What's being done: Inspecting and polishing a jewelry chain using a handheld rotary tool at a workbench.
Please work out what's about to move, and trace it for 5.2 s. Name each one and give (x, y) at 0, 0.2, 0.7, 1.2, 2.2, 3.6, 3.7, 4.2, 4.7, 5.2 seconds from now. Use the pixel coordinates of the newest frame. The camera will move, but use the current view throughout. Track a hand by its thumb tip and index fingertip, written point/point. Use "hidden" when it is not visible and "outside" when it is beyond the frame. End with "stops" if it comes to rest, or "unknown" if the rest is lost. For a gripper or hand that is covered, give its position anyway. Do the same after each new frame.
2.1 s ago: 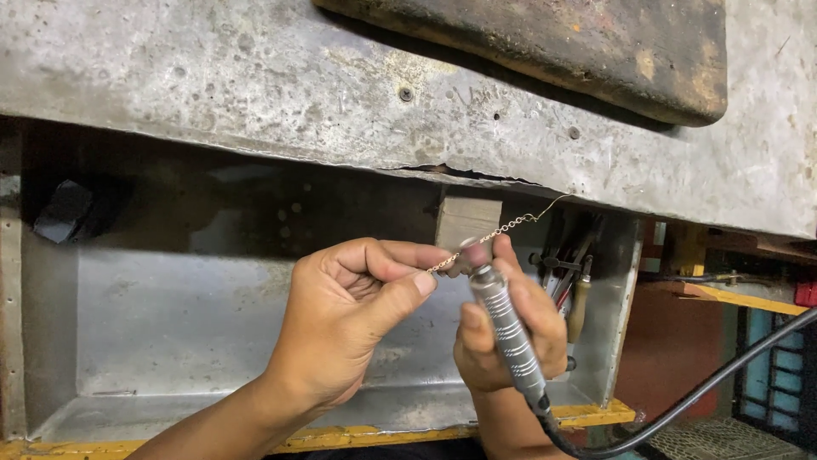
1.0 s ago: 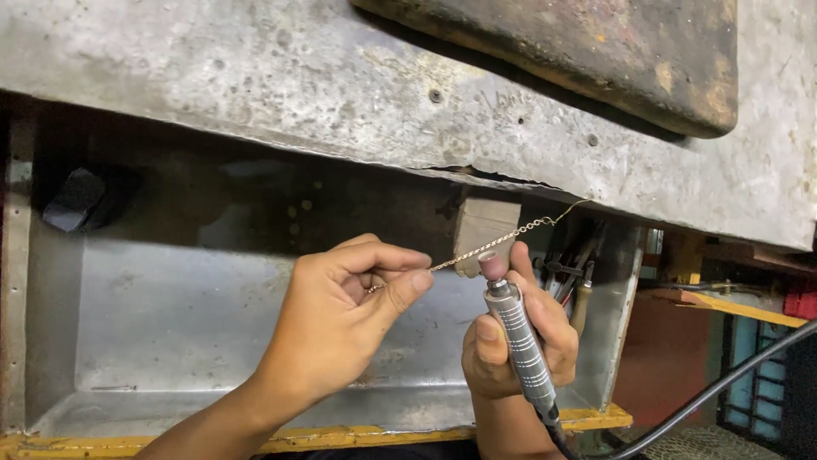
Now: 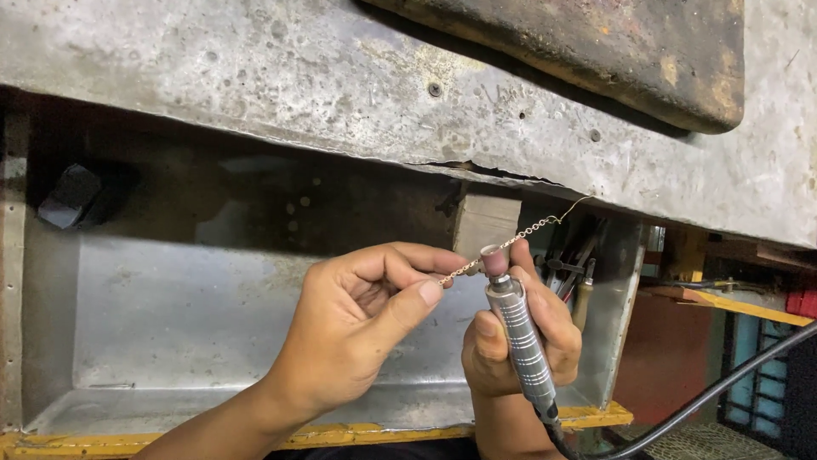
silver rotary tool handpiece: (523, 341) (516, 342) (508, 344) (505, 350) (518, 347) (527, 339) (513, 346) (493, 350) (511, 345) (498, 350)
right hand: (491, 320)/(532, 302) (481, 321)/(519, 304) (478, 326)/(515, 309) (479, 335)/(515, 314) (486, 338)/(519, 314) (492, 323)/(528, 302) (478, 339)/(516, 310) (464, 337)/(502, 316) (476, 334)/(512, 313) (469, 337)/(503, 320)

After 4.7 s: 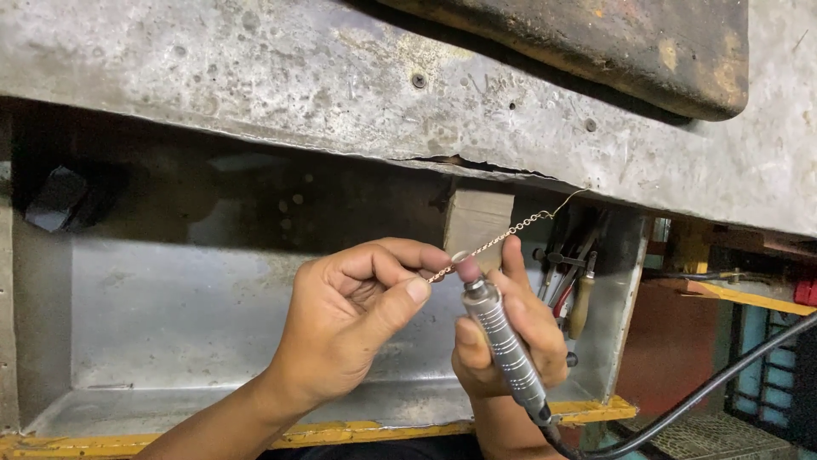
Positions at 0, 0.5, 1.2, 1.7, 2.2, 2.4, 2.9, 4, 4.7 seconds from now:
silver rotary tool handpiece: (506, 344) (492, 350) (516, 344) (496, 348) (487, 354) (491, 354) (496, 357) (490, 358) (507, 343)
left hand: (423, 287)/(417, 303) (423, 288)/(416, 306) (421, 290)/(409, 310) stops
right hand: (470, 333)/(506, 311) (463, 337)/(497, 318) (484, 331)/(521, 307) (466, 335)/(503, 316) (456, 339)/(490, 319) (458, 343)/(495, 321) (466, 347)/(504, 322) (462, 347)/(496, 321) (474, 326)/(509, 306)

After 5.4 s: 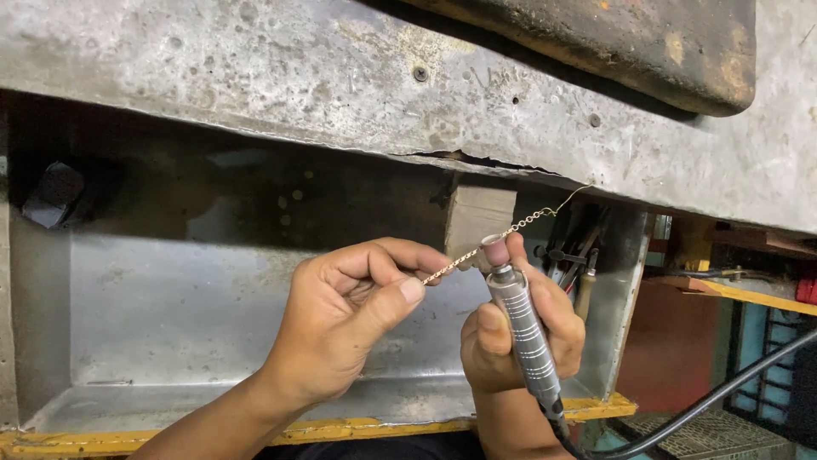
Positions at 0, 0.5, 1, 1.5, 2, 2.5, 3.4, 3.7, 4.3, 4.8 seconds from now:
silver rotary tool handpiece: (525, 331) (490, 353) (494, 347) (483, 355) (489, 352) (482, 357) (484, 365) (484, 366) (478, 365) (476, 363)
left hand: (419, 285)/(406, 308) (422, 290)/(410, 309) (409, 299)/(405, 322) (408, 298)/(399, 322) stops
right hand: (492, 312)/(535, 293) (461, 340)/(493, 317) (463, 338)/(499, 314) (448, 342)/(484, 319) (453, 342)/(489, 319) (447, 350)/(483, 324) (449, 356)/(482, 332) (451, 361)/(485, 332) (444, 361)/(480, 330) (440, 358)/(474, 331)

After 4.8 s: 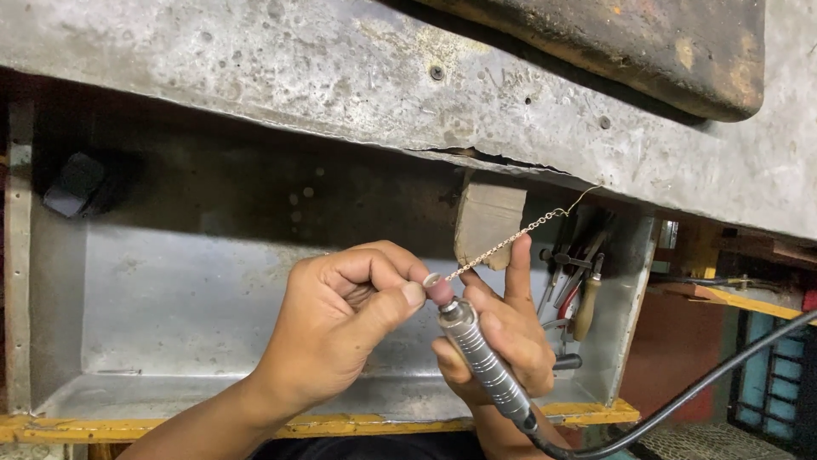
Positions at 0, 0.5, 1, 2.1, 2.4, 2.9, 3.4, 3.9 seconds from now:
silver rotary tool handpiece: (484, 358) (509, 352) (484, 357) (494, 358) (520, 337) (511, 340) (471, 352) (491, 346)
left hand: (418, 288)/(410, 319) (421, 294)/(407, 319) (422, 292)/(404, 321) (420, 292)/(408, 318) (421, 294)/(407, 319) (412, 295)/(405, 317) (395, 298)/(385, 321) (395, 302)/(387, 324)
right hand: (448, 352)/(482, 326) (477, 349)/(514, 315) (452, 350)/(488, 324) (461, 347)/(492, 324) (485, 321)/(522, 302) (475, 325)/(511, 304) (440, 335)/(474, 315) (456, 332)/(492, 313)

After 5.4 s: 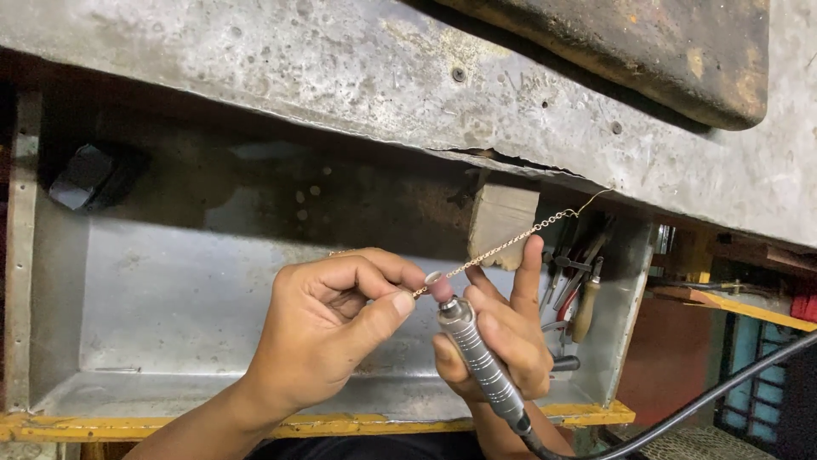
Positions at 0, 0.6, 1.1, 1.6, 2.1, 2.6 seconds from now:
silver rotary tool handpiece: (481, 356) (485, 358) (482, 361) (500, 356) (510, 356) (500, 355)
right hand: (450, 344)/(482, 323) (450, 351)/(485, 327) (446, 348)/(484, 326) (460, 344)/(494, 323) (480, 344)/(510, 322) (468, 342)/(503, 319)

